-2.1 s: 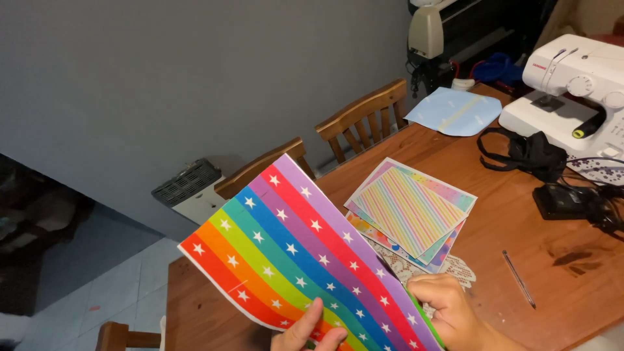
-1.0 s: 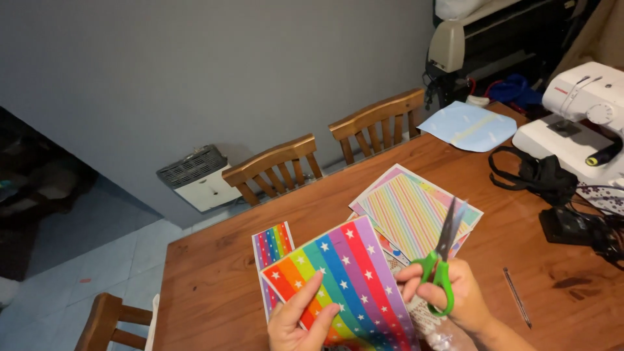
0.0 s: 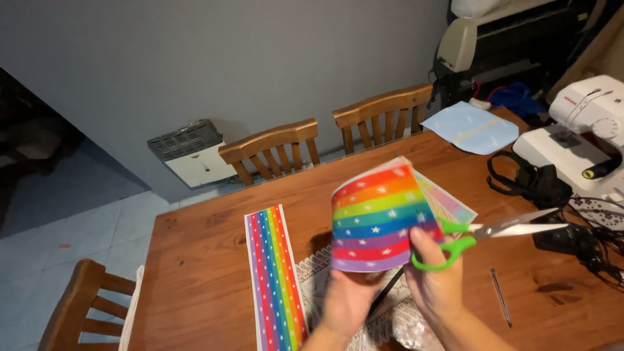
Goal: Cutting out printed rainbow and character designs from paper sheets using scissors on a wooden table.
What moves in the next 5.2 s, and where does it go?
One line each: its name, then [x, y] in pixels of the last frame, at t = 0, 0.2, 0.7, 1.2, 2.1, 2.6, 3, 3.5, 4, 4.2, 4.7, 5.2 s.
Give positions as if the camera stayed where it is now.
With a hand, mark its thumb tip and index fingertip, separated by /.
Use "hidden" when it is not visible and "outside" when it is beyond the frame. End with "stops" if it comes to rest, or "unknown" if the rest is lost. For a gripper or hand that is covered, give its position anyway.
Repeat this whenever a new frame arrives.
green-handled scissors: [475, 233] [436, 267] [407, 265] [390, 311] [394, 308] [396, 310] [401, 313] [402, 310] [403, 310] stops
rainbow star paper strip: [378, 216] [338, 233] [293, 235] [248, 247] [255, 244] [247, 247] [259, 247] [258, 248] [260, 251] [266, 255] [276, 259] [281, 262]
left hand: [335, 271]/[365, 233] [321, 247]/[301, 219] [284, 249]/[270, 224] [252, 257]/[236, 229] [254, 264]/[236, 232] [249, 266]/[227, 231] [263, 272]/[238, 237] [266, 271]/[240, 243] [268, 282]/[237, 251] [277, 286]/[256, 262] [285, 289]/[264, 263] [292, 289]/[268, 262]
right hand: [412, 233]/[419, 216] [381, 275]/[385, 246] [393, 291]/[376, 297] outside/[405, 342] [400, 350]/[414, 338] [391, 344]/[425, 335] [401, 348]/[431, 333] [391, 331]/[431, 332] [393, 329]/[427, 332] [397, 338]/[428, 332] [397, 333]/[418, 333] [397, 330]/[408, 334]

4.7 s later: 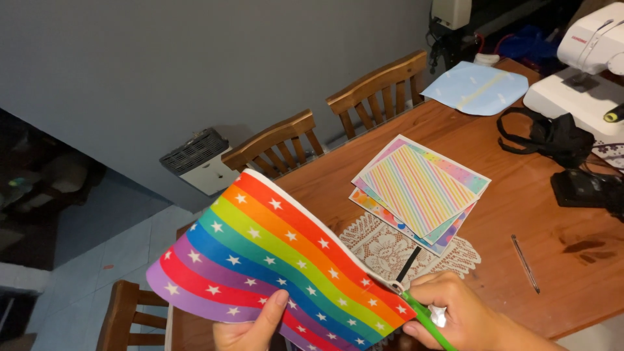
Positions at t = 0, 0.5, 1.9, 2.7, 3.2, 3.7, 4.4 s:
green-handled scissors: [407, 297] [408, 297] [407, 291] [406, 288] [406, 287] stops
rainbow star paper strip: [273, 265] [278, 268] [302, 273] [312, 277] [317, 277] [322, 278] [330, 281]
left hand: [285, 294]/[263, 270] [291, 293]/[266, 269] [308, 297]/[289, 275] [317, 302]/[297, 279] [322, 304]/[299, 274] [328, 305]/[301, 269] [340, 314]/[316, 280]
right hand: [400, 325]/[424, 321] [398, 322]/[413, 323] [405, 313]/[429, 315] [409, 313]/[418, 315] [407, 305]/[433, 311] [409, 310]/[423, 312] [394, 318]/[399, 310]

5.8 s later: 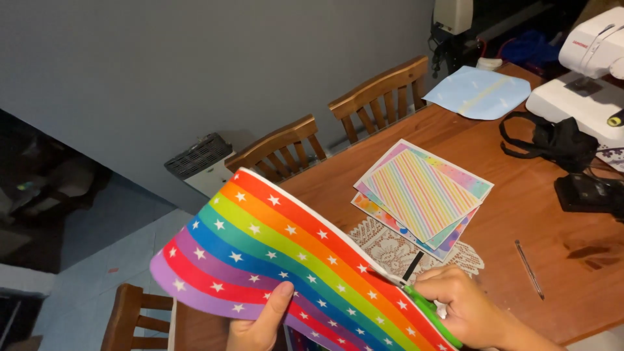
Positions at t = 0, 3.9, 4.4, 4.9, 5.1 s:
rainbow star paper strip: [297, 273] hidden hidden [315, 272] [293, 247]
right hand: [408, 310]/[433, 314] [414, 304]/[431, 309] [410, 306]/[429, 307] [411, 306]/[434, 301] [413, 305]/[425, 302]

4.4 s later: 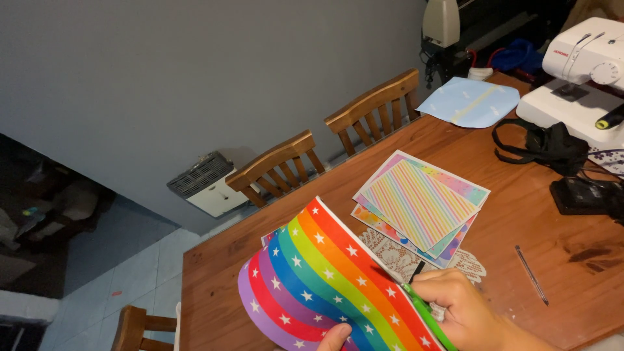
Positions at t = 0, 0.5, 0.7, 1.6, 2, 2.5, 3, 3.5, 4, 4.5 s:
rainbow star paper strip: hidden [314, 285] [292, 261] [290, 270] [290, 270] [298, 272] [303, 271] [308, 273] [312, 274] [305, 284]

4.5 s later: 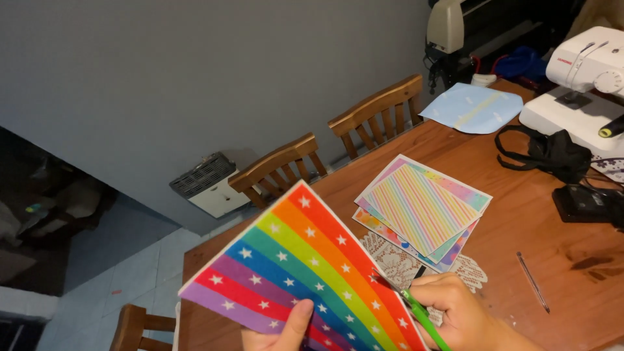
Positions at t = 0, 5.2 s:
green-handled scissors: [408, 295] [423, 295]
right hand: [404, 324]/[422, 319] [428, 319]/[448, 319]

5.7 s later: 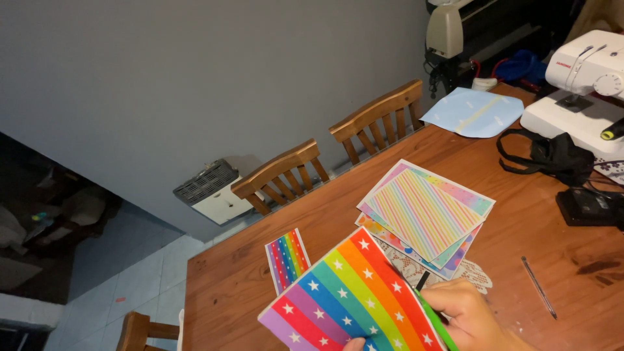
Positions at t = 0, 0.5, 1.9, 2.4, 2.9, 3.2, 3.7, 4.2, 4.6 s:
green-handled scissors: [419, 297] [423, 291] [434, 348] [344, 339] [353, 312] [373, 304] [376, 320] [369, 317] [370, 316]
rainbow star paper strip: hidden [310, 307] [233, 342] stops
rainbow star paper strip with white borders: [288, 258] [288, 258] [288, 258] [212, 290] [232, 294] [202, 292] [232, 281] [231, 283] [240, 286]
right hand: [419, 327]/[426, 322] [410, 334]/[384, 304] outside/[436, 333] outside [340, 331]/[345, 317] [368, 318]/[364, 319] outside/[394, 343] outside/[386, 341] outside/[390, 338]

